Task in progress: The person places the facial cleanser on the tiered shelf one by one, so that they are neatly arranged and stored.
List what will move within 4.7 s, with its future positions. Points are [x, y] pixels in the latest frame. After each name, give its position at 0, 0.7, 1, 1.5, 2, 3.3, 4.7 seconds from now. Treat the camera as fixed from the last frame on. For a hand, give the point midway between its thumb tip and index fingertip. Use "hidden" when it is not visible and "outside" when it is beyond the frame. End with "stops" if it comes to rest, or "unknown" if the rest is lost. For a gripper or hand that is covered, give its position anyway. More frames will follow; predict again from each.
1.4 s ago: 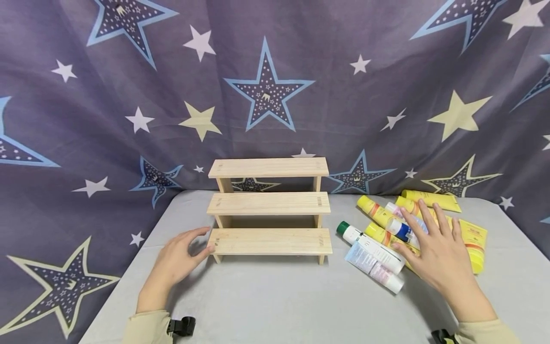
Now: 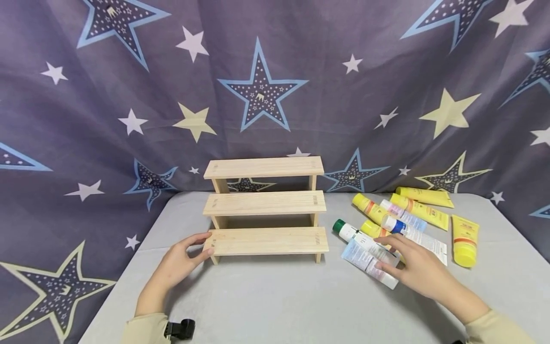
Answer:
pale blue and pink cleanser tube: [369, 264] [365, 262] [364, 263] [362, 264] [360, 247] [331, 213] [272, 182]
right hand: [369, 251] [360, 265] [358, 267] [359, 266] [358, 250] [326, 215] [266, 185]

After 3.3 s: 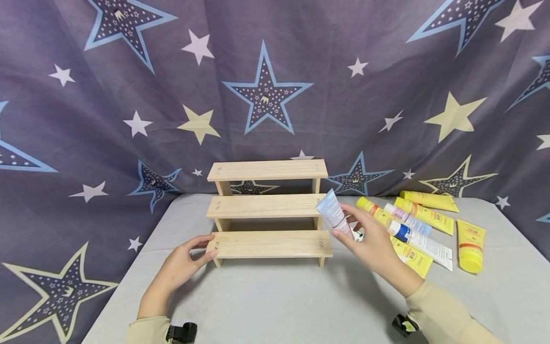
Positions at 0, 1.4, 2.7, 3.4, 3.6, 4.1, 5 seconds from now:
pale blue and pink cleanser tube: [336, 216] [276, 184] [241, 153] [234, 147] stops
right hand: [330, 218] [270, 187] [236, 156] [230, 151] [229, 151] [226, 151] [241, 153]

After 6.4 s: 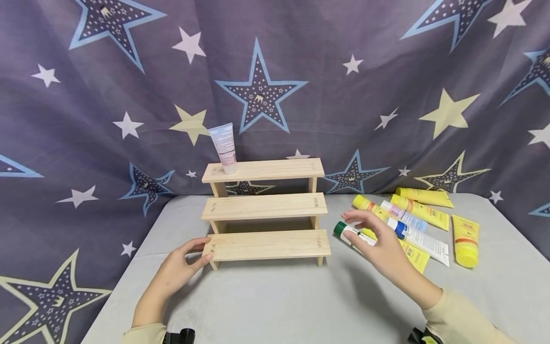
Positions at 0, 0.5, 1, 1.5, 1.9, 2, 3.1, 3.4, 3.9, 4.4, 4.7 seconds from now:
white cleanser tube with green cap: [359, 238] [359, 238] [365, 246] [365, 247] [365, 247] [364, 248] [366, 243] [365, 236] [373, 229] [377, 214] [375, 201]
right hand: [337, 222] [353, 236] [369, 243] [369, 250] [364, 253] [363, 254] [368, 243] [370, 230] [376, 214] [380, 198] [377, 185]

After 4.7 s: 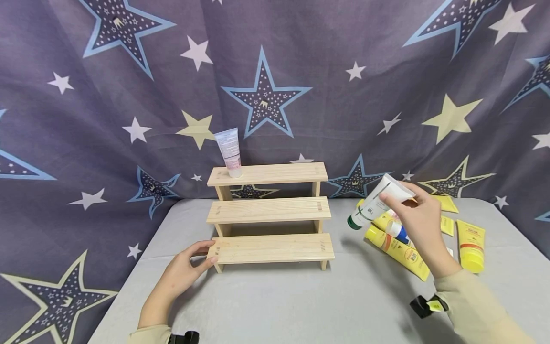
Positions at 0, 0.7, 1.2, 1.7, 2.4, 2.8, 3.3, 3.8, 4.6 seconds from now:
white cleanser tube with green cap: [377, 203] [355, 176] [336, 169] [318, 158] [295, 143] [282, 142] [279, 140] [273, 143] [269, 143]
right hand: [380, 189] [356, 162] [336, 153] [320, 140] [293, 126] [279, 124] [273, 121] [266, 121] [264, 127]

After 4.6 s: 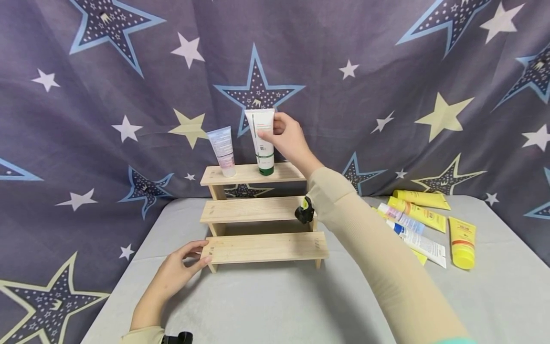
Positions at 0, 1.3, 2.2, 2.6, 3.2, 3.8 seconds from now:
yellow cleanser tube with orange band: [416, 255] [416, 255] [416, 255] [416, 255] [416, 255] [393, 250]
right hand: [258, 126] [328, 170] [389, 222] [402, 239] [406, 251] [404, 256]

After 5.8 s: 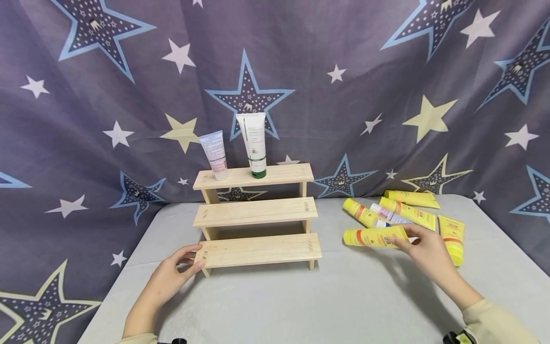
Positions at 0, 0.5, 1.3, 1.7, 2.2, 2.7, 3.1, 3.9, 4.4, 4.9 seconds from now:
yellow cleanser tube with orange band: [376, 237] [375, 226] [369, 194] [353, 174] [336, 158] [316, 144] [305, 145] [300, 144] [291, 145] [292, 145]
right hand: [384, 232] [385, 218] [373, 179] [356, 157] [339, 139] [317, 126] [304, 126] [296, 124] [284, 124] [290, 128]

